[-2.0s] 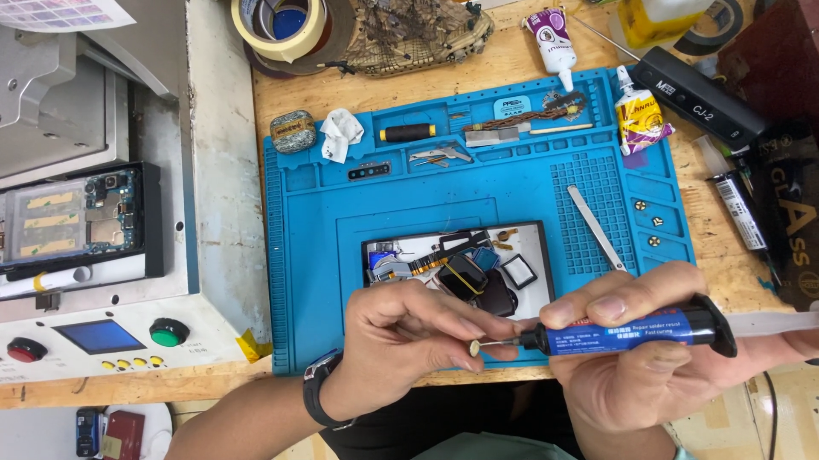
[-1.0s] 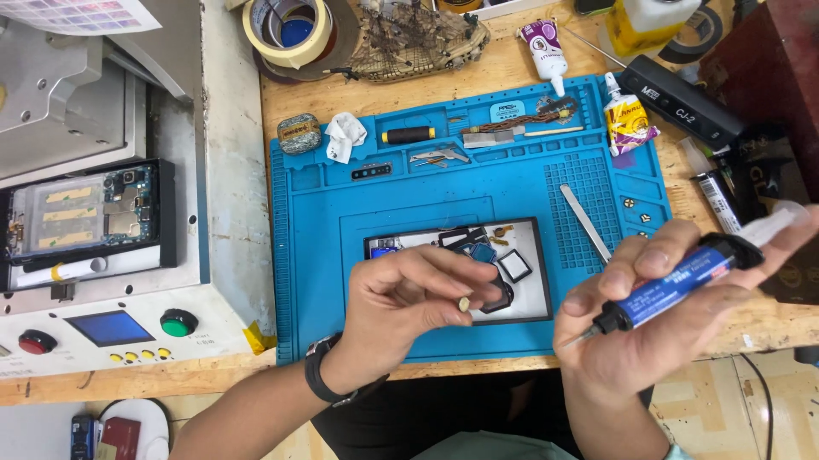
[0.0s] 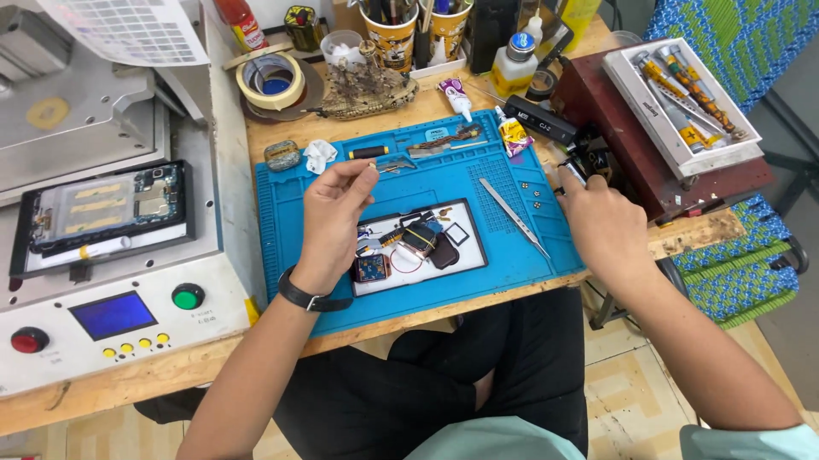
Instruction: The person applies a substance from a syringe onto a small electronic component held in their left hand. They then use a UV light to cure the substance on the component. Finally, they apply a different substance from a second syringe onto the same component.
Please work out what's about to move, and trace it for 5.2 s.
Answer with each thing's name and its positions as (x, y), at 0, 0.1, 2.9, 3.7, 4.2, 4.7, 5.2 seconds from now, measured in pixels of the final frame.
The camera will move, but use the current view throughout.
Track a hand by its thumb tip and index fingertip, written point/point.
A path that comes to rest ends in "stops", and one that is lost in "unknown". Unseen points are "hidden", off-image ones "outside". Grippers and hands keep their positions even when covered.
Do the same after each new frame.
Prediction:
small round gold electronic component: (372, 166) (370, 162) (365, 162) (400, 200) (408, 204) stops
black syringe with blue and white label: (576, 174) (575, 169) hidden (578, 190) stops
yellow and black patterned UV lamp: (302, 28) (302, 28) outside (457, 171) (463, 166) stops
left hand: (373, 172)/(372, 165) (371, 170)/(370, 163) (367, 168)/(364, 159) (401, 201)/(396, 194) (412, 204)/(406, 200) (418, 202)/(409, 201) (420, 205)/(411, 203)
right hand: (562, 199)/(564, 173) (567, 199)/(564, 171) outside (493, 189)/(455, 164) (505, 185)/(464, 165) (500, 180)/(458, 165) (500, 180)/(458, 165)

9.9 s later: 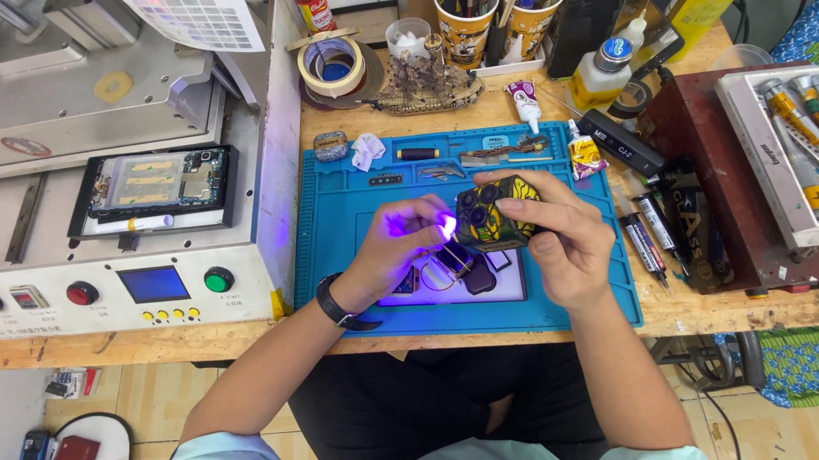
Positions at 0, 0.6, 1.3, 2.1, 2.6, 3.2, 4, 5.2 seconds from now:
left hand: (454, 230)/(448, 227) (453, 235)/(443, 227) (457, 244)/(446, 230) (453, 234)/(446, 228) (460, 245)/(453, 230) (452, 233)/(445, 228) (459, 247)/(452, 231) (452, 233)/(450, 229)

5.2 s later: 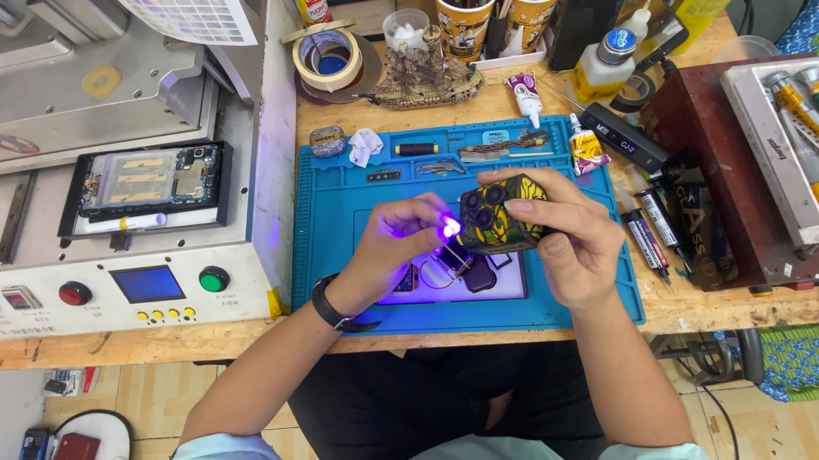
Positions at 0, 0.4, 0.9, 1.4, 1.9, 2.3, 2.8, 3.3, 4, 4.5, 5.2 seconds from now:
yellow and black patterned UV lamp: (503, 213) (503, 214) (503, 214) (504, 214) (506, 211) (507, 209) (509, 207) (509, 209) (506, 212) (506, 212) (511, 196)
right hand: (554, 237)/(506, 211) (555, 239)/(507, 212) (555, 239)/(506, 213) (557, 237)/(513, 206) (559, 231)/(517, 203) (558, 229)/(515, 202) (556, 226)/(519, 200) (556, 226)/(516, 200) (561, 233)/(518, 204) (558, 233)/(515, 204) (567, 211)/(520, 175)

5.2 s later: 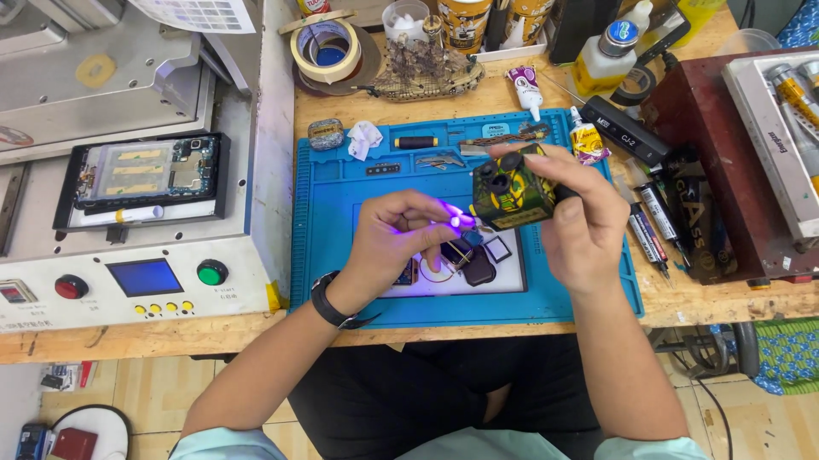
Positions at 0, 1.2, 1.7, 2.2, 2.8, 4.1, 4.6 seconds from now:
small round gold electronic component: (456, 221) (466, 251) (474, 259) (481, 258) (480, 259) (497, 292) (495, 287)
black syringe with blue and white label: (645, 234) (645, 234) (645, 234) (645, 234) (643, 226) (584, 253) (567, 259)
yellow and black patterned UV lamp: (512, 189) (487, 172) stops
left hand: (457, 232)/(454, 213) (462, 265)/(464, 237) (470, 271)/(476, 244) (477, 264)/(483, 240) (476, 263)/(481, 241) (498, 297)/(493, 284) (492, 294)/(487, 282)
right hand: (571, 202)/(524, 166) (619, 209)/(618, 190) (643, 237)/(654, 223) (693, 237)/(665, 213) (634, 244)/(650, 221) (571, 279)/(665, 242) (560, 289)/(655, 252)

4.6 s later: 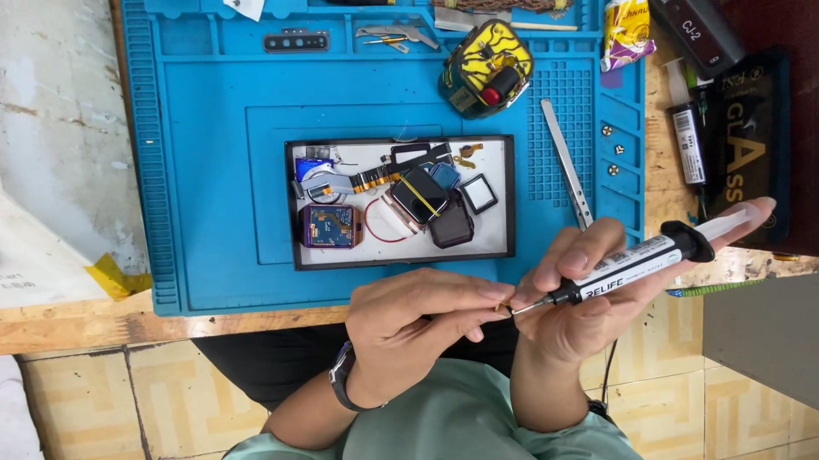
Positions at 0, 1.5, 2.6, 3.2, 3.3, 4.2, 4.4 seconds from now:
black syringe with blue and white label: (627, 267) (620, 271) (615, 272) (615, 271) (614, 274) stops
right hand: (599, 303)/(723, 236) (592, 307)/(723, 243) (598, 298)/(701, 249) (601, 297)/(712, 250) (627, 293)/(583, 253) (612, 305)/(723, 269) (611, 303)/(728, 267)

